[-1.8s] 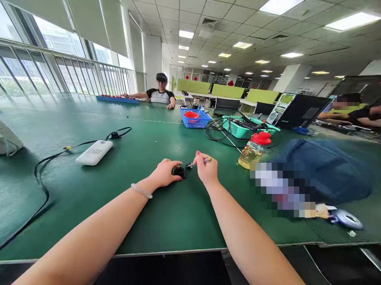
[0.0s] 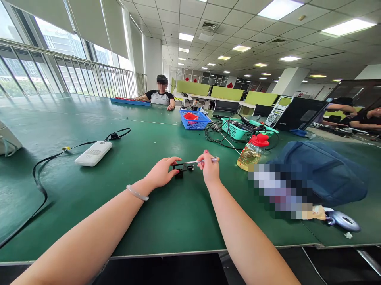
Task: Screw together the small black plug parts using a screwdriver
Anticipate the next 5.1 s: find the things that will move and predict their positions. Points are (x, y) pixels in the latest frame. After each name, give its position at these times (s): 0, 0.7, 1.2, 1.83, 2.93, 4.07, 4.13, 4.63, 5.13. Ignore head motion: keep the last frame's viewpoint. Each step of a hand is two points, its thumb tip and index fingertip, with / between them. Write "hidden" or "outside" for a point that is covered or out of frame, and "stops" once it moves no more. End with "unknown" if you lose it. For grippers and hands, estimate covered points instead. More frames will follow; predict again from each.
slim screwdriver with gold cap: (201, 162) (204, 162) (200, 164) (210, 163) (208, 163) stops
black plug housing: (179, 173) (178, 173) (183, 175) hidden (79, 177) (76, 178) (76, 178) (76, 176) hidden
black rectangular plastic frame: hidden hidden hidden hidden hidden (57, 169) (62, 168) (75, 171) hidden
left hand: (178, 170)/(181, 160) (180, 177)/(177, 165) (186, 179)/(187, 172) (178, 189)/(180, 187) (71, 168)/(78, 167) (51, 175)/(56, 160) (50, 175)/(59, 158) (57, 178)/(79, 165) unknown
right hand: (206, 149)/(198, 162) (205, 150)/(200, 165) (197, 152)/(195, 167) (216, 150)/(209, 162) (212, 151)/(207, 162) (211, 151)/(206, 161) stops

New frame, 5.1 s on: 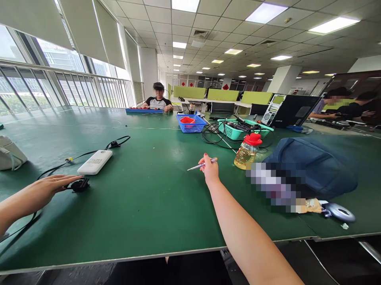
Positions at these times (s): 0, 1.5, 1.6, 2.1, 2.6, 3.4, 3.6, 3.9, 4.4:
slim screwdriver with gold cap: (202, 165) (195, 164) (191, 166) (182, 173) (183, 172) (182, 174) (179, 178) (181, 175) (180, 179)
right hand: (204, 152)/(201, 164) (193, 154)/(192, 166) (188, 157)/(188, 169) (174, 170)/(179, 179) (177, 168)/(181, 177) (175, 171)/(182, 181) (171, 175)/(180, 183) (174, 171)/(182, 181) (171, 174)/(179, 183)

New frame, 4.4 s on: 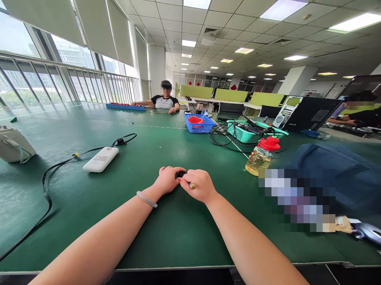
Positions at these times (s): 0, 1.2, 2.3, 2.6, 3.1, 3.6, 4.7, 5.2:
slim screwdriver with gold cap: (189, 183) (190, 191) (191, 190) stops
right hand: (180, 177)/(188, 187) (182, 184)/(188, 192) (183, 183)/(189, 191) (182, 183)/(189, 191) (180, 185)/(187, 191) (184, 182)/(188, 190) stops

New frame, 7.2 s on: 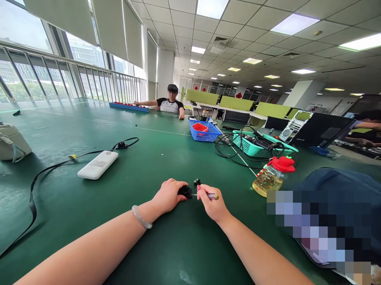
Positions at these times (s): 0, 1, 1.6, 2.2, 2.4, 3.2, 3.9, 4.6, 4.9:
slim screwdriver with gold cap: (205, 196) (204, 192) (216, 184) (219, 182) (217, 183) (209, 185) (211, 183) stops
black plug housing: (185, 192) (187, 190) (185, 191) hidden hidden hidden (155, 216) (88, 191) (90, 192)
small black plug insert with metal contacts: (197, 183) (197, 183) (197, 183) (197, 183) (194, 185) (185, 192) hidden hidden hidden
left hand: (184, 198)/(189, 186) (185, 193)/(192, 184) (178, 186)/(180, 183) (185, 193)/(190, 188) (183, 193)/(188, 180) (188, 196)/(190, 188) (158, 217)/(162, 216) (79, 180)/(85, 174) (88, 183)/(94, 182)
right hand: (199, 187)/(202, 202) (199, 184)/(200, 197) (214, 173)/(213, 186) (218, 172)/(214, 184) unknown

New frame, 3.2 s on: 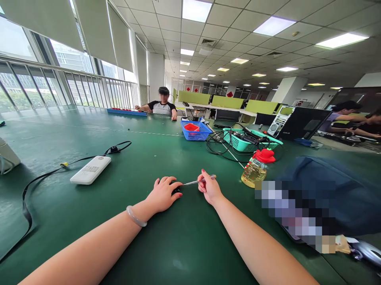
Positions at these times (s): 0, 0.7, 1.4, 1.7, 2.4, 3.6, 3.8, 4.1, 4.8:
black plug housing: hidden (149, 214) (82, 196) (85, 197) (81, 196) (82, 198) (82, 199) (84, 200) (177, 186)
black rectangular plastic frame: hidden hidden (73, 197) (70, 197) (65, 197) (84, 193) (84, 194) hidden hidden
left hand: (181, 193)/(183, 185) (152, 214)/(157, 213) (73, 186)/(79, 180) (82, 188)/(88, 187) (72, 196)/(66, 190) (69, 202)/(87, 189) (73, 202)/(89, 191) (82, 200)/(91, 195) (177, 186)/(181, 184)

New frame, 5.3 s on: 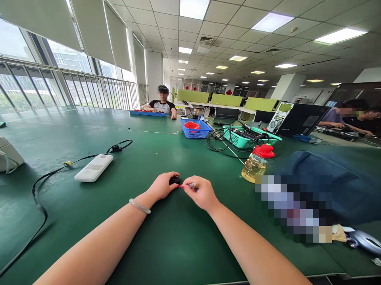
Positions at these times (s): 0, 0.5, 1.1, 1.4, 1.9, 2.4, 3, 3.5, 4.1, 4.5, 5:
slim screwdriver with gold cap: (190, 185) (188, 187) (185, 196) (181, 201) (189, 188) (193, 184) (195, 175) (196, 177) (194, 180) stops
small black plug insert with metal contacts: hidden hidden hidden hidden hidden hidden (178, 176) (184, 181) (188, 181) stops
right hand: (183, 184)/(183, 188) (179, 188)/(180, 188) (176, 193)/(180, 198) (173, 200)/(176, 201) (182, 190)/(181, 192) (186, 183)/(185, 186) (192, 177)/(189, 173) (194, 173)/(190, 176) (190, 176)/(192, 181) stops

